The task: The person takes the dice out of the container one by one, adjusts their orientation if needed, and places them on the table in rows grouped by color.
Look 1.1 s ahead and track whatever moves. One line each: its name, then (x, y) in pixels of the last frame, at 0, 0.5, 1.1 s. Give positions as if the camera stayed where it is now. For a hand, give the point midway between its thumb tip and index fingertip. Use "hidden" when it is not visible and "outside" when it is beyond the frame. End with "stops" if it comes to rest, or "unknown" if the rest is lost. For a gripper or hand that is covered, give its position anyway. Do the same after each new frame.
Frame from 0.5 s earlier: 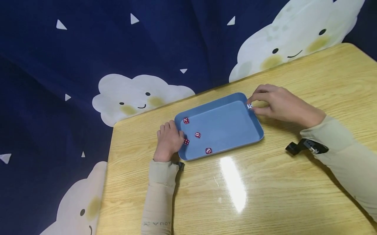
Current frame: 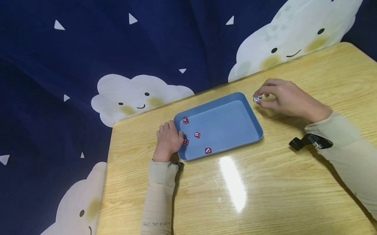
white die with blue pips: (256, 99) (264, 94) (271, 91)
right hand: (258, 101) (266, 96) (273, 92)

